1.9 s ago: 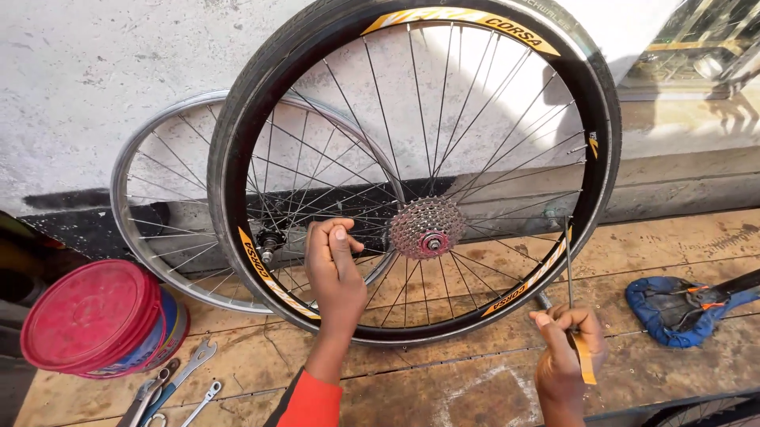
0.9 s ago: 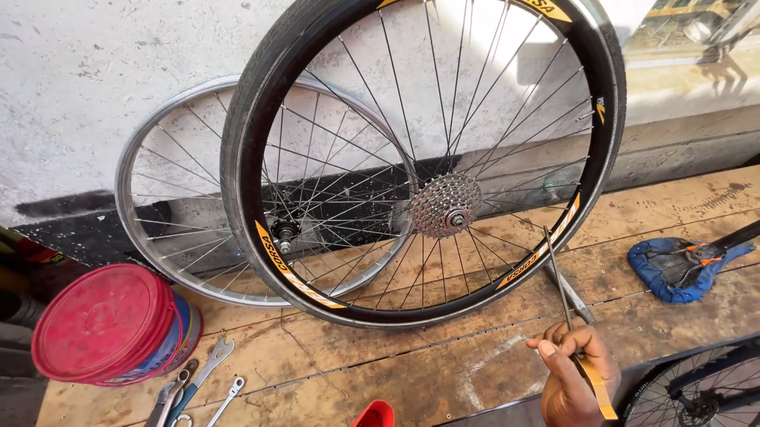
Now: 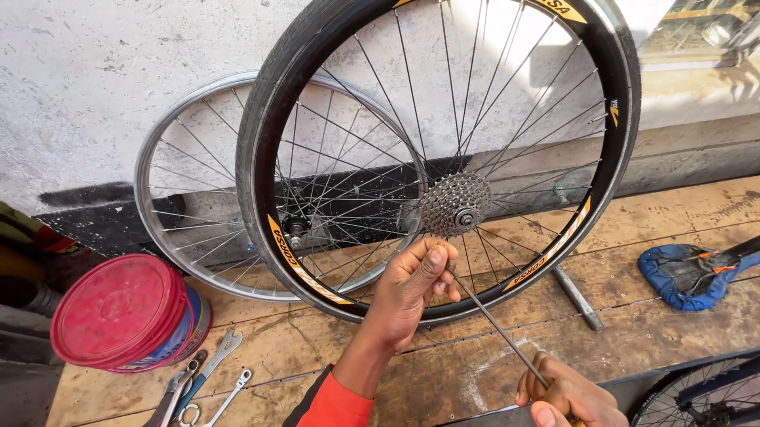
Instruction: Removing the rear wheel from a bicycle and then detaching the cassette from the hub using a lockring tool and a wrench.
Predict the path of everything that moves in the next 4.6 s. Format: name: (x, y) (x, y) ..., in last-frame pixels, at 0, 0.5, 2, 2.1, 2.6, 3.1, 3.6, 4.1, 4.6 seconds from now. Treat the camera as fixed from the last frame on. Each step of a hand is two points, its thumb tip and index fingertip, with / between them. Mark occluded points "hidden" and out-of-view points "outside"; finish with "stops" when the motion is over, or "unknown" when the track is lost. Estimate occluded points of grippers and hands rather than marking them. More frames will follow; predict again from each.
quick-release skewer with gold lever: (513, 346) (513, 344) (513, 345) (514, 346) (516, 344) (524, 353) (521, 355) (515, 354) (494, 357)
small black skewer nut: hidden (449, 266) (448, 266) (449, 266) (451, 265) (455, 283) (451, 281) (448, 276) (430, 283)
left hand: (441, 251)/(456, 260) (441, 257)/(471, 248) (441, 264)/(460, 250) (442, 265)/(461, 250) (444, 268)/(457, 249) (448, 284)/(447, 260) (451, 276)/(459, 272) (438, 274)/(453, 285) (424, 281)/(446, 278)
right hand: (533, 400)/outside (534, 380)/(537, 409) (535, 383)/(537, 408) (536, 382)/(539, 408) (541, 378)/(541, 406) (561, 398)/(558, 422) (551, 393)/(554, 419) (543, 389)/(544, 417) (519, 386)/(522, 415)

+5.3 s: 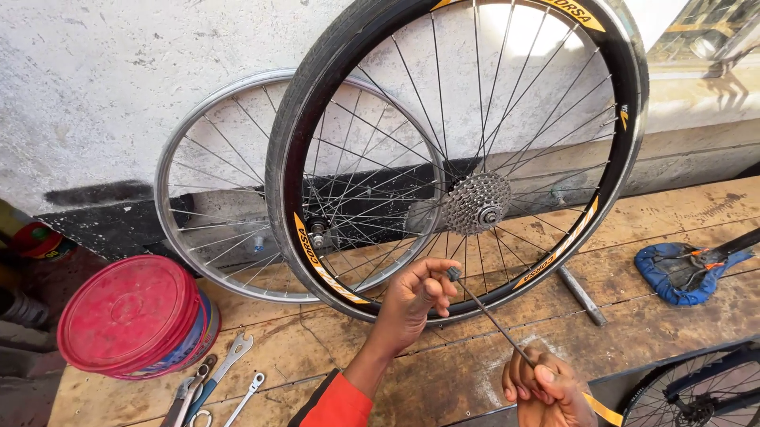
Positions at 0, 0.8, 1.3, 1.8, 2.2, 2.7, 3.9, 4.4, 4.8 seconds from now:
quick-release skewer with gold lever: (514, 345) (479, 338) (485, 343) (495, 346) (483, 340) (456, 328) (342, 336) (355, 319) (355, 319)
small black skewer nut: (454, 274) (427, 273) (432, 272) (442, 272) (428, 276) (403, 281) hidden (303, 324) (303, 324)
left hand: (439, 278)/(459, 267) (425, 275)/(443, 270) (432, 277)/(441, 269) (447, 284)/(449, 281) (422, 272)/(436, 275) (391, 276)/(420, 286) (318, 309)/(297, 326) (534, 314)/(522, 301) (577, 308)/(568, 287)
right hand: (540, 367)/(550, 396) (514, 363)/(525, 393) (517, 370)/(527, 400) (521, 369)/(530, 397) (512, 363)/(516, 390) (484, 351)/(496, 376) (528, 316)/(538, 312) (546, 271)/(555, 269) (590, 282)/(599, 279)

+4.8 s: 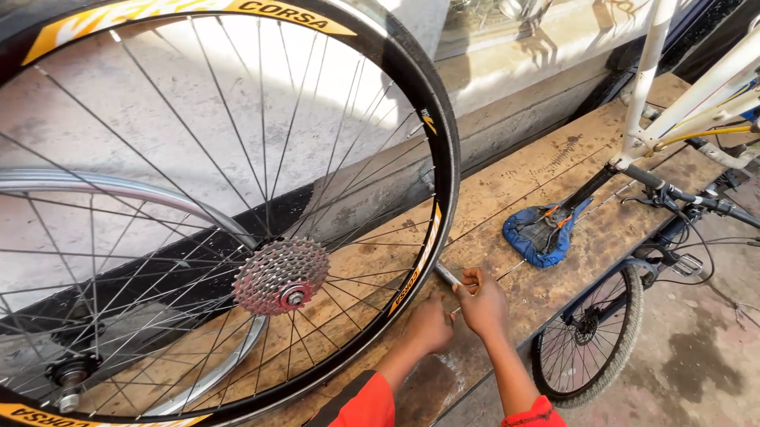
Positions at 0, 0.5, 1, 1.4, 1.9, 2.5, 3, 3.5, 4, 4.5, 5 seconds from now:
lockring tool with metal handle: (452, 281) (449, 292) (448, 325) (381, 341) (327, 368) (293, 368) (290, 362) (312, 364) (364, 305) (290, 376) (326, 357)
left hand: (450, 317)/(440, 293) (446, 307)/(440, 289) (434, 337)/(428, 321) (298, 327)/(298, 314) (282, 313)/(277, 286) (283, 308)/(270, 290) (279, 306)/(275, 286) (281, 310)/(277, 286) (285, 317)/(274, 289) (269, 320)/(269, 293) (275, 316)/(274, 288)
right hand: (456, 285)/(464, 277) (452, 310)/(459, 302) (441, 344)/(448, 341) (368, 357)/(366, 338) (309, 354)/(317, 339) (315, 317)/(300, 327) (306, 318)/(303, 325) (299, 320)/(302, 321) (279, 350)/(297, 313) (302, 312)/(302, 318) (265, 335)/(296, 322)

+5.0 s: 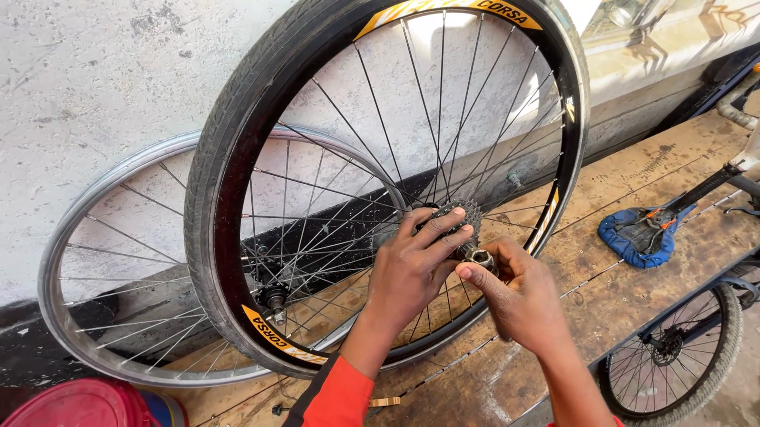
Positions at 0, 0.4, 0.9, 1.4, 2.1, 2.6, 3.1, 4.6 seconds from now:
lockring tool with metal handle: (495, 299) (519, 283) (514, 287) (511, 286) (486, 297) (528, 210) (419, 255) (505, 288)
left hand: (455, 257)/(469, 228) (464, 265)/(475, 231) (462, 265)/(473, 232) (463, 264)/(479, 231) (465, 258)/(471, 245) stops
right hand: (461, 267)/(475, 264) (468, 273)/(475, 244) (465, 264)/(475, 244) (464, 268)/(476, 235) (516, 287)/(494, 308) (490, 245)/(488, 257) (463, 275)/(458, 240) (499, 259)/(477, 247)

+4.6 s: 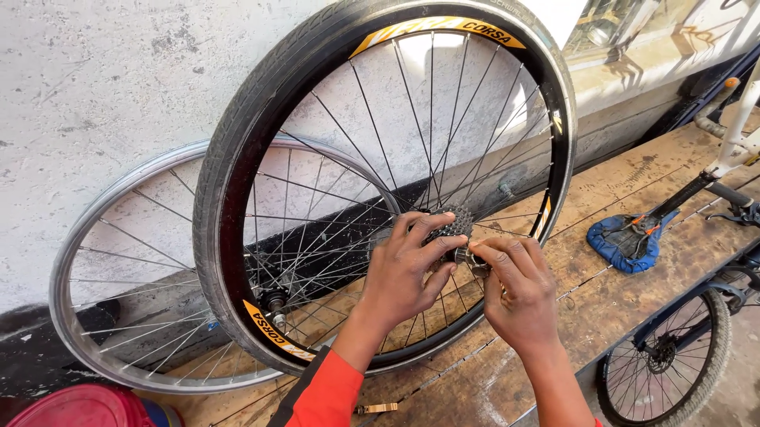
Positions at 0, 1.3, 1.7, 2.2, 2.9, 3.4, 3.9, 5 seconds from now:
lockring tool with metal handle: (496, 285) (456, 358) (451, 373) (450, 386) (465, 402) (468, 412) (472, 382) (487, 358)
cassette lockring: hidden (477, 319) (467, 332) (456, 352) (459, 352) hidden hidden (441, 380)
left hand: (452, 266)/(465, 241) (493, 328)/(483, 302) (481, 341)/(471, 323) (468, 362)/(458, 344) (470, 360)/(465, 347) (465, 355)/(457, 348) (430, 368)/(441, 363) (458, 321)/(442, 309)
right hand: (490, 259)/(469, 247) (484, 343)/(486, 308) (475, 354)/(474, 326) (466, 372)/(465, 347) (467, 363)/(462, 340) (464, 361)/(457, 342) (504, 368)/(506, 353) (490, 305)/(508, 291)

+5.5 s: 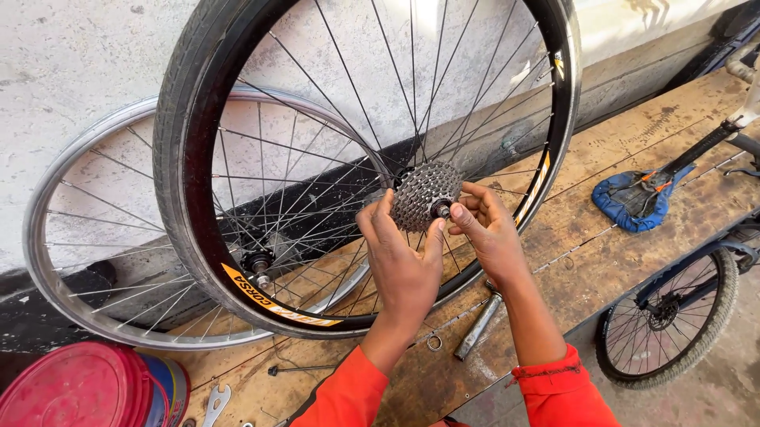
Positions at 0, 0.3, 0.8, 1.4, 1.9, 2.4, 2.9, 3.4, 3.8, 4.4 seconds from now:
cassette lockring: (433, 343) (433, 343) (433, 343) (433, 343) (433, 343) (433, 343) (433, 343) (414, 347) (399, 351) (373, 357)
silver sprocket cassette: (426, 197) (430, 200) (436, 210) (418, 345) (386, 373) (378, 413) (358, 363) (364, 368) (376, 366) (373, 361)
left hand: (437, 222)/(389, 189) (439, 218)/(394, 186) (445, 231)/(406, 207) (420, 350)/(389, 341) (389, 372)/(351, 359) (378, 406)/(351, 394) (356, 368)/(325, 355) (354, 370)/(332, 360) (366, 361)/(346, 359) (362, 368)/(361, 367)
right hand: (456, 205)/(465, 186) (457, 206)/(462, 194) (461, 218)/(464, 199) (430, 341)/(439, 336) (401, 367)/(406, 366) (385, 407)/(406, 411) (362, 364)/(383, 358) (406, 354)/(423, 339) (421, 355)/(425, 340) (379, 376)/(380, 372)

